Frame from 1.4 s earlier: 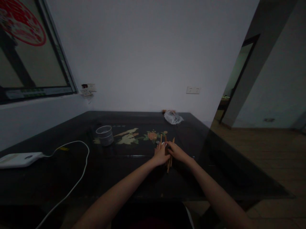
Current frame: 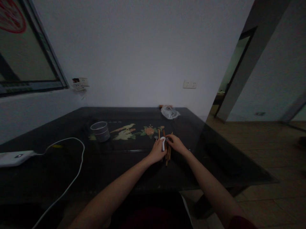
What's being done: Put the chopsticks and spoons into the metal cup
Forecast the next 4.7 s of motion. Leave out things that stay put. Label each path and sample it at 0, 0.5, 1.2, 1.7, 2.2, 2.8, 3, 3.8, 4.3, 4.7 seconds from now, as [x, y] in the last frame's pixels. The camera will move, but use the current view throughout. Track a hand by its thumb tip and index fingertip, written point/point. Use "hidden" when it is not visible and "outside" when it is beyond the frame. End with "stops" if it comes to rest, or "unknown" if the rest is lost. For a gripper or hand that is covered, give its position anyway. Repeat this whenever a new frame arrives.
metal cup: [100, 132] [100, 132] [100, 132] [100, 132] [100, 131] [100, 132] [101, 131] [127, 130] [146, 136] [146, 139]
left hand: [166, 151]/[166, 139] [167, 151]/[166, 140] [163, 142]/[164, 140] [92, 121]/[95, 120] [88, 132]/[92, 130] [92, 129]/[96, 129] [95, 129]/[99, 128] [121, 127]/[124, 126] [140, 133]/[142, 130] [140, 135]/[142, 131]
right hand: [168, 141]/[165, 138] [167, 141]/[165, 138] [167, 136]/[164, 132] [144, 136]/[141, 131] [106, 141]/[107, 131] [101, 141]/[107, 127] [102, 141]/[105, 127] [130, 141]/[131, 127] [151, 145]/[153, 131] [152, 145]/[152, 134]

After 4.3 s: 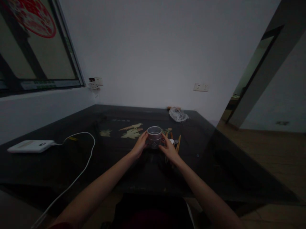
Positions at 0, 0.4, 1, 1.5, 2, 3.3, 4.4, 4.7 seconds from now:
pair of wooden chopsticks: [179, 144] [179, 144] [179, 144] [179, 144] [179, 144] [178, 148] stops
left hand: [148, 133]/[150, 130] [148, 135]/[150, 132] [148, 137]/[151, 135] [147, 137]/[151, 136] [146, 136]/[149, 135] [174, 164]/[176, 167] [175, 169]/[181, 163] [174, 171]/[181, 163]
right hand: [159, 146]/[161, 132] [159, 146]/[160, 135] [158, 148]/[160, 135] [158, 148]/[159, 136] [159, 149]/[159, 137] [181, 137]/[181, 135] [178, 144]/[179, 138] [179, 144]/[180, 138]

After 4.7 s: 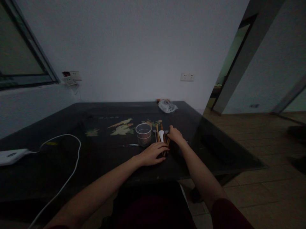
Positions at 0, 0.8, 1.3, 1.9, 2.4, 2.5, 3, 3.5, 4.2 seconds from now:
pair of wooden chopsticks: [169, 140] [178, 144] [176, 138] [161, 130] [159, 129] stops
left hand: [165, 159]/[170, 151] [165, 159]/[170, 152] [164, 153]/[169, 150] [160, 141]/[162, 138] [157, 140]/[158, 139] [157, 140]/[157, 139] [156, 140]/[156, 140] [156, 140]/[156, 141] [147, 132]/[149, 131]
right hand: [168, 135]/[170, 128] [173, 136]/[175, 130] [172, 131]/[172, 130] [159, 129]/[159, 128] [155, 130]/[156, 130] [155, 130]/[156, 130] [154, 135]/[155, 133] [156, 131]/[156, 130] [156, 130]/[158, 131]

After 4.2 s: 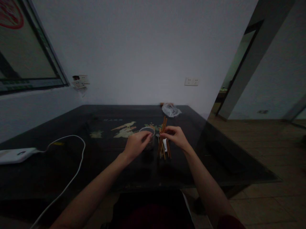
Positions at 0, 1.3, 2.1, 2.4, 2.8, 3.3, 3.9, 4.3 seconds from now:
pair of wooden chopsticks: [163, 134] [149, 121] [148, 125] stops
left hand: [151, 136]/[153, 135] [151, 142]/[147, 130] [150, 142]/[147, 131] [150, 142]/[147, 130] [151, 142]/[147, 131] [151, 142]/[147, 131] [151, 142]/[147, 130] [150, 142]/[145, 128]
right hand: [160, 135]/[162, 136] [146, 118]/[148, 117] [144, 122]/[147, 123] [145, 122]/[148, 123] [144, 122]/[147, 123] [145, 122]/[147, 123] [145, 124]/[146, 124] [147, 120]/[147, 122]

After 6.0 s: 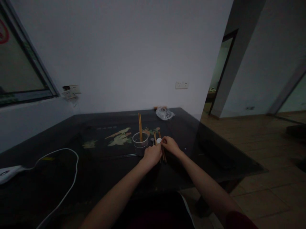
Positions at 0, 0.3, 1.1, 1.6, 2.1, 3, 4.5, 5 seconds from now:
pair of wooden chopsticks: [156, 144] [155, 144] [155, 146] [155, 145] [156, 147] [160, 148] stops
pair of dark brown chopsticks: [163, 148] [162, 148] [162, 147] [163, 147] [164, 146] [169, 146] stops
right hand: [161, 143]/[162, 143] [162, 143]/[161, 143] [161, 142]/[161, 140] [161, 143]/[161, 140] [163, 142]/[163, 139] [168, 142]/[168, 138] [164, 143]/[162, 140] [164, 143]/[162, 140]

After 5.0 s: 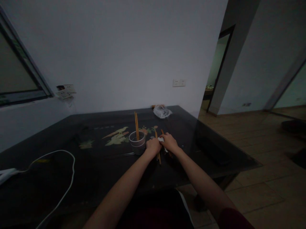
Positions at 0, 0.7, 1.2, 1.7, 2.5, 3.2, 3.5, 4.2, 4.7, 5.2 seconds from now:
pair of wooden chopsticks: [158, 147] [160, 144] [160, 142] [161, 141] [146, 132] [145, 137] [145, 137] [144, 137] [131, 127] [127, 117]
left hand: [159, 144]/[156, 143] [161, 141]/[158, 140] [161, 140]/[158, 141] [163, 139]/[159, 138] [144, 126]/[144, 122] [144, 132]/[144, 131] [145, 132]/[144, 131] [143, 131]/[142, 131] [129, 119]/[128, 119] [124, 107]/[124, 108]
right hand: [161, 141]/[160, 138] [162, 139]/[161, 139] [163, 137]/[162, 138] [160, 132]/[161, 134] [145, 133]/[143, 132] [144, 138]/[143, 139] [144, 138]/[145, 141] [143, 137]/[143, 138] [149, 131]/[147, 130] [143, 137]/[145, 131]

